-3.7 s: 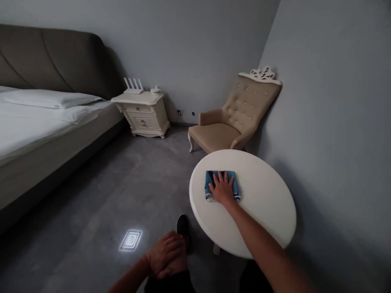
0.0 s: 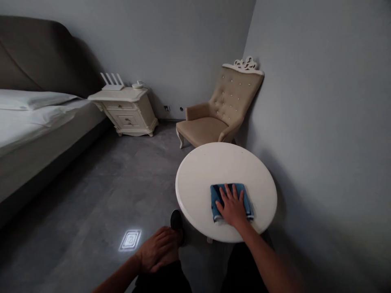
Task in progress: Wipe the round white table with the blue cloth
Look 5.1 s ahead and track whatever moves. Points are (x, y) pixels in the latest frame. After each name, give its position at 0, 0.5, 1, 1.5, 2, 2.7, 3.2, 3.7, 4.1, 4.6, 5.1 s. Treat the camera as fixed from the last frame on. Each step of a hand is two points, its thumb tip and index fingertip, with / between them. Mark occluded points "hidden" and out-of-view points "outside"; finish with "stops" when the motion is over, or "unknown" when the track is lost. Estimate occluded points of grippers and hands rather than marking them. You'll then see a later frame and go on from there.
folded blue cloth: (232, 203) (234, 149) (243, 175) (250, 210) (248, 154) (265, 210) (265, 185) (255, 159) (267, 189) (229, 230) (180, 182)
left hand: (166, 263)/(179, 246) (160, 260)/(175, 240) (167, 258)/(180, 241) (171, 260)/(183, 244) (164, 258)/(178, 238) (174, 257)/(186, 242) (171, 257)/(184, 239) (168, 254)/(182, 235) (173, 257)/(185, 240) (168, 261)/(180, 243) (161, 261)/(175, 241)
right hand: (217, 201)/(220, 188) (225, 144)/(230, 141) (232, 170)/(237, 164) (233, 208)/(236, 193) (239, 148)/(244, 146) (251, 207)/(255, 194) (254, 179)/(259, 172) (254, 156)/(259, 153) (267, 190)/(272, 181) (212, 239)/(213, 218) (162, 189)/(167, 184)

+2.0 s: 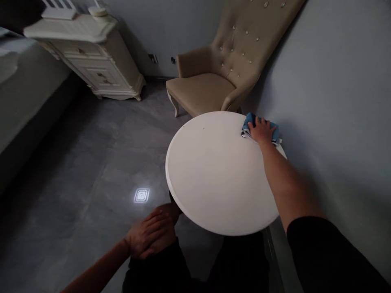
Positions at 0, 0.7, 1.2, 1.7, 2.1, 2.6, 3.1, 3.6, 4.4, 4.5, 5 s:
folded blue cloth: (261, 129) (275, 204) (278, 172) (269, 136) (279, 177) (229, 226) (170, 167) (203, 119) (279, 158) (280, 170) (267, 210)
left hand: (155, 249)/(171, 230) (166, 247)/(179, 233) (163, 248)/(177, 231) (160, 245)/(175, 226) (165, 247)/(179, 230) (159, 252)/(173, 233) (152, 252)/(167, 232) (152, 245)/(168, 224) (172, 226)/(185, 214) (174, 228)/(186, 216) (181, 229)/(188, 215)
right hand: (250, 121)/(257, 118) (259, 200)/(264, 183) (265, 165)/(272, 155) (269, 133)/(275, 129) (280, 179)/(288, 167) (209, 234)/(210, 211) (146, 177)/(153, 169) (189, 113)/(194, 115) (279, 157)/(287, 151) (281, 169)/(289, 162) (252, 203)/(261, 189)

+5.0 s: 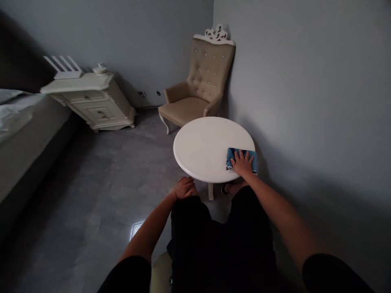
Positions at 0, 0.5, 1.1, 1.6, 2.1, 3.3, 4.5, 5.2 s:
folded blue cloth: (241, 161) (229, 173) (215, 176) (185, 158) (196, 123) (227, 171) (224, 121) (240, 159)
left hand: (192, 191)/(195, 185) (189, 192)/(192, 184) (180, 184)/(176, 179) (184, 182)/(183, 185) (181, 175)/(179, 181) unknown
right hand: (231, 159)/(236, 152) (218, 173)/(220, 164) (203, 180)/(204, 168) (174, 163)/(172, 153) (187, 123)/(188, 119) (217, 174)/(217, 164) (216, 117)/(220, 116) (231, 159)/(233, 152)

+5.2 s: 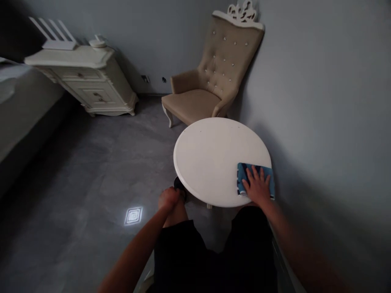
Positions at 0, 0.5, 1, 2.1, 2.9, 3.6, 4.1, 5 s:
folded blue cloth: (255, 181) (197, 168) (216, 130) (201, 154) (247, 168) (225, 145) (243, 179) (190, 130)
right hand: (244, 179)/(246, 169) (184, 174)/(185, 161) (205, 129)/(208, 123) (189, 157)/(191, 146) (235, 166)/(238, 156) (214, 144)/(217, 137) (232, 179)/(233, 168) (178, 130)/(181, 128)

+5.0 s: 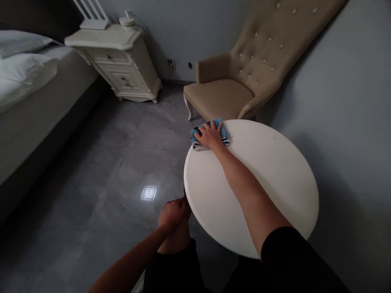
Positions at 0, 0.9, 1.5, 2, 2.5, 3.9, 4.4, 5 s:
folded blue cloth: (210, 134) (302, 167) (272, 251) (197, 200) (200, 142) (307, 200) (243, 243) (190, 161)
left hand: (184, 201)/(183, 208) (186, 202)/(183, 208) (187, 207)/(186, 210) (186, 210)/(184, 210) (181, 203)/(181, 209) (187, 204)/(185, 208) (186, 206)/(185, 209) (183, 203)/(181, 210)
right hand: (194, 134)/(198, 130) (303, 168)/(312, 162) (254, 251)/(254, 228) (178, 211)/(178, 191) (185, 141)/(190, 140) (308, 203)/(319, 191) (222, 252)/(220, 225) (174, 166)/(178, 161)

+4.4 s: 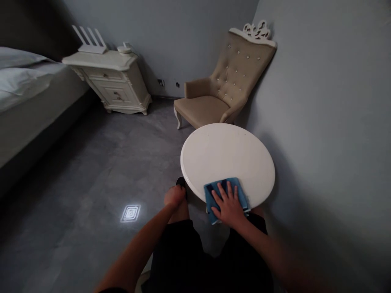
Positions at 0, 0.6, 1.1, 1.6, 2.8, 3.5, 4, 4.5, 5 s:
folded blue cloth: (227, 199) (185, 152) (218, 126) (260, 145) (196, 158) (241, 135) (251, 176) (210, 160) (238, 146)
right hand: (213, 208)/(210, 191) (173, 155)/(175, 152) (210, 122)/(213, 120) (255, 140)/(260, 137) (184, 160)/(187, 149) (232, 130)/(237, 127) (240, 174)/(243, 165) (198, 162)/(200, 152) (229, 143)/(233, 137)

